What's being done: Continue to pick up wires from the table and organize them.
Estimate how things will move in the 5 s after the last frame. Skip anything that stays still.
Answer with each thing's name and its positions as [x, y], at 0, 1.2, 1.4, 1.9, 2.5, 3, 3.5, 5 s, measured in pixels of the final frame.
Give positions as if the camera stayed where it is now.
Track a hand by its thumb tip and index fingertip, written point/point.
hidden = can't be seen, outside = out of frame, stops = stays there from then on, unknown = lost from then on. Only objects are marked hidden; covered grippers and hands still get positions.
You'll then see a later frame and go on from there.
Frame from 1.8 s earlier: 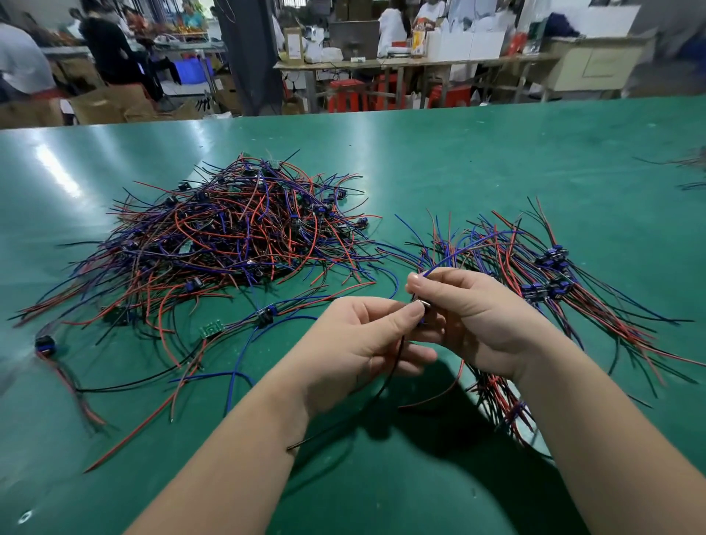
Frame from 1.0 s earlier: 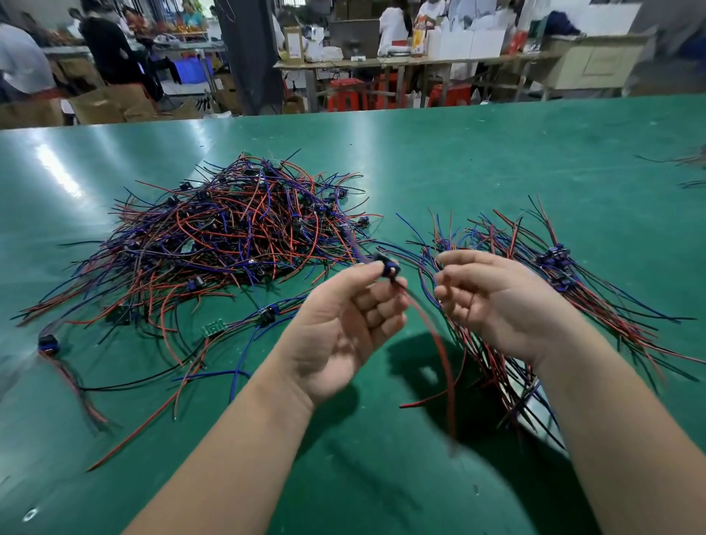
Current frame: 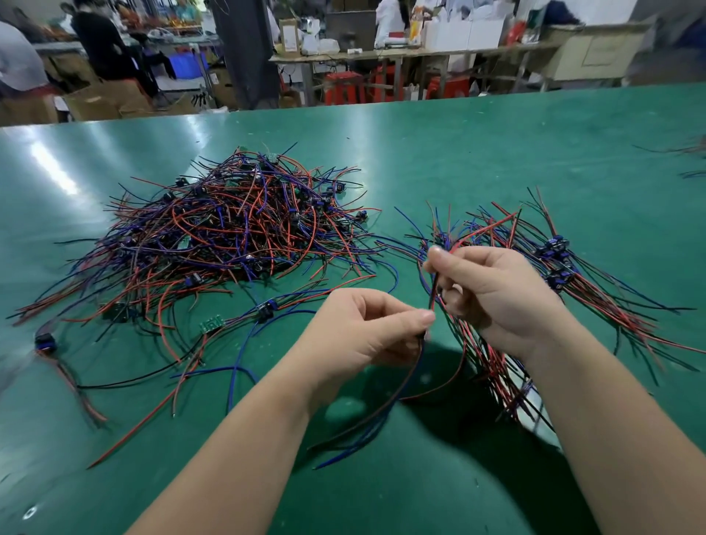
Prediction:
small circuit module with red, black and blue wires: [437, 276] [497, 222] [558, 216] hidden hidden hidden hidden hidden
small circuit module with red, black and blue wires: [211, 324] [211, 324] hidden hidden hidden [299, 194] [452, 227] [425, 323]
small circuit module with red, black and blue wires: [266, 311] hidden hidden [298, 268] [294, 305] stops
left hand: [438, 320]/[431, 332] [308, 286]/[326, 268] [274, 313]/[266, 290] [308, 275]/[291, 236] [283, 258]/[284, 260] [333, 242]/[339, 214] [377, 262]/[376, 206] [458, 323]/[443, 343]
right hand: [430, 253]/[428, 274] [506, 220]/[495, 203] [562, 217]/[549, 202] [491, 246]/[482, 246] [445, 270]/[437, 273] [381, 307]/[380, 222] [431, 234]/[419, 233] [422, 299]/[404, 302]

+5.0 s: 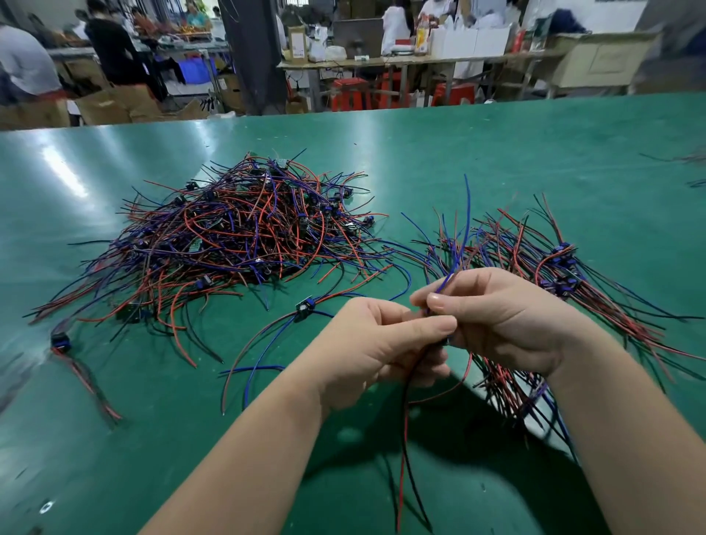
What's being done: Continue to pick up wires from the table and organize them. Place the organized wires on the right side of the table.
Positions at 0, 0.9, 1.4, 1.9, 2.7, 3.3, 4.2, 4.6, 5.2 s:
small circuit module with red, black and blue wires: [434, 328] [365, 247] [417, 269] [424, 295] [428, 347] [481, 227] hidden hidden hidden
small circuit module with red, black and blue wires: [304, 309] [304, 309] [304, 309] [304, 309] [304, 309] [306, 283] [308, 241] [335, 235] [436, 337]
left hand: [467, 328]/[451, 347] [364, 260]/[369, 262] [441, 298]/[428, 278] [441, 312]/[433, 325] [452, 348]/[431, 353] [357, 265]/[364, 276] [314, 243]/[304, 230] [348, 237]/[332, 228] [441, 360]/[430, 342]
right hand: [431, 304]/[413, 306] [418, 325]/[402, 283] [444, 264]/[424, 256] [418, 285]/[414, 300] [509, 231]/[511, 223] [462, 241]/[455, 221] [543, 283]/[552, 293] [406, 285]/[394, 290] [501, 220]/[495, 231]

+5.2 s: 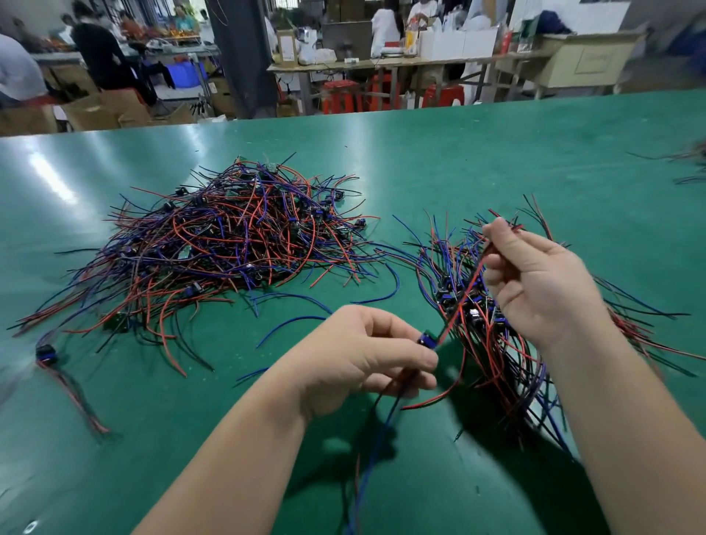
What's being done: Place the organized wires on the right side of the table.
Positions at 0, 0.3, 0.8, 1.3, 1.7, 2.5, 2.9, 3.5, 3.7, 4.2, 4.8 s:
small circuit module with red, black and blue wires: [427, 342] [408, 341] [376, 272] [420, 284] [429, 332] [370, 319] [463, 260] hidden hidden hidden hidden
small circuit module with red, black and blue wires: [191, 290] [191, 290] [191, 290] [191, 290] [191, 290] [191, 290] [191, 290] [200, 246] [204, 231] [405, 272] [425, 270]
left hand: [433, 364]/[423, 346] [425, 350]/[433, 328] [375, 266]/[377, 275] [380, 264]/[421, 287] [438, 325]/[439, 333] [393, 299]/[373, 306] [306, 264]/[307, 267] [210, 269]/[204, 271] [201, 232]/[187, 234] [411, 293]/[393, 283] [422, 314]/[423, 325]
right hand: [490, 222]/[485, 233] [516, 218]/[506, 212] [402, 300]/[388, 270] [434, 260]/[427, 257] [428, 302]/[433, 299] [414, 276]/[418, 262] [453, 270]/[447, 255] [528, 272]/[536, 286] [500, 254]/[491, 256] [426, 259]/[406, 263] [419, 269]/[420, 279]

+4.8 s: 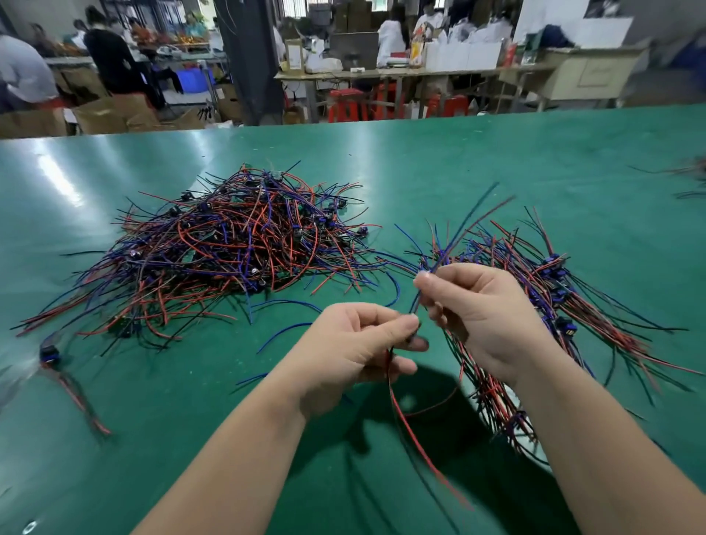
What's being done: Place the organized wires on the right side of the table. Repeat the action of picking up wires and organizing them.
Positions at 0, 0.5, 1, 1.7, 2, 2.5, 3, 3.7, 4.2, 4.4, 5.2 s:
small circuit module with red, black and blue wires: [425, 281] [416, 356] [397, 279] [407, 359] [420, 428] [396, 314] [601, 250] hidden hidden hidden hidden
small circuit module with red, black and blue wires: hidden hidden hidden hidden hidden hidden hidden [251, 264] [417, 267] [454, 252] [414, 291]
left hand: [421, 325]/[422, 335] [423, 366]/[418, 355] [388, 285]/[400, 284] [425, 349]/[416, 356] [438, 416]/[428, 423] [393, 299]/[393, 327] [246, 304]/[231, 277] [226, 244]/[243, 242] [405, 297]/[404, 240] [436, 335]/[448, 285] [399, 285]/[386, 287]
right hand: [418, 279]/[420, 290] [490, 254]/[481, 251] [411, 280]/[394, 277] [413, 293]/[422, 299] [515, 236]/[523, 243] [386, 330]/[376, 307] [594, 262]/[588, 243] [496, 264]/[484, 269] [448, 247]/[397, 275] [466, 239]/[426, 245] [405, 314]/[393, 265]

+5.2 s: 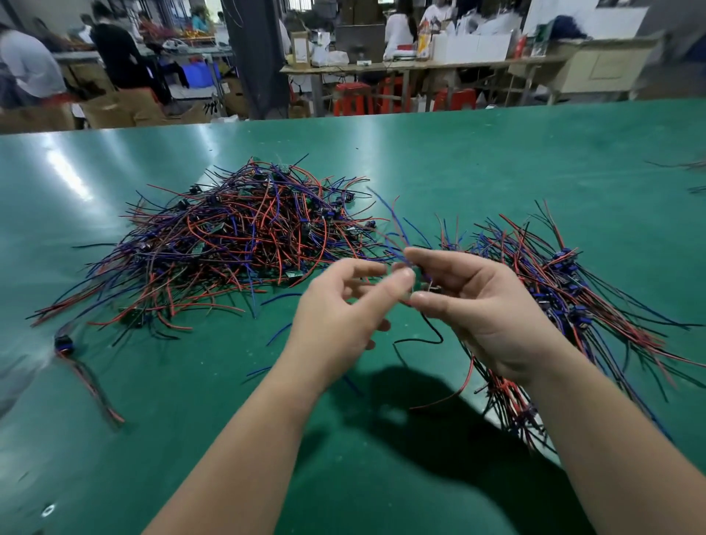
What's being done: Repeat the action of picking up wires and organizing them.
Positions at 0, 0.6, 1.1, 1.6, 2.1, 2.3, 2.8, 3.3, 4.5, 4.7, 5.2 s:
small circuit module with red, black and blue wires: [425, 283] [466, 258] [474, 265] [413, 292] [423, 318] [435, 339] [479, 369] [394, 268] [459, 417] [435, 361] [407, 306]
small circuit module with red, black and blue wires: [409, 275] [267, 241] [183, 326] stops
left hand: [411, 276]/[396, 279] [273, 238]/[272, 257] [311, 228]/[324, 276] [430, 290]/[435, 328] [434, 309]/[434, 330] [451, 345]/[440, 355] [470, 379]/[485, 384] [404, 271]/[400, 274] [485, 423]/[465, 431] [463, 359]/[449, 379] [395, 275]/[424, 314]
right hand: [416, 306]/[404, 257] [479, 261]/[478, 241] [487, 249]/[471, 234] [429, 279]/[402, 273] [418, 296]/[407, 301] [429, 278]/[421, 287] [509, 248]/[499, 245] [417, 291]/[404, 268] [527, 227]/[514, 236] [592, 229]/[582, 220] [397, 314]/[397, 301]

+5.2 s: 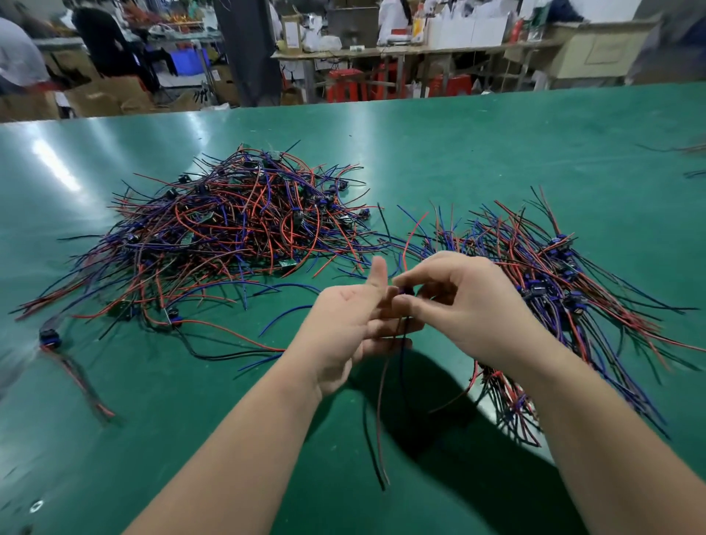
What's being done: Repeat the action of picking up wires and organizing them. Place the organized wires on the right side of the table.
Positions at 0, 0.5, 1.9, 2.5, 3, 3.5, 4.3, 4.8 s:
small circuit module with red, black and blue wires: [402, 293] [440, 261] hidden hidden hidden hidden hidden hidden
small circuit module with red, black and blue wires: [172, 317] [172, 317] [172, 317] [251, 292] [315, 272] [326, 260] [411, 260] [376, 328]
left hand: [388, 261]/[419, 302] [388, 253]/[453, 270] [285, 276]/[279, 268] [250, 263]/[264, 253] [265, 211]/[236, 177] [248, 220]/[257, 216] [311, 218]/[315, 205] [325, 221]/[322, 217]
right hand: [392, 302]/[391, 288] [431, 257]/[432, 247] [513, 243]/[498, 240] [464, 261]/[451, 260] [411, 289]/[397, 282] [398, 290]/[389, 270] [420, 263]/[397, 248] [381, 321]/[359, 306]

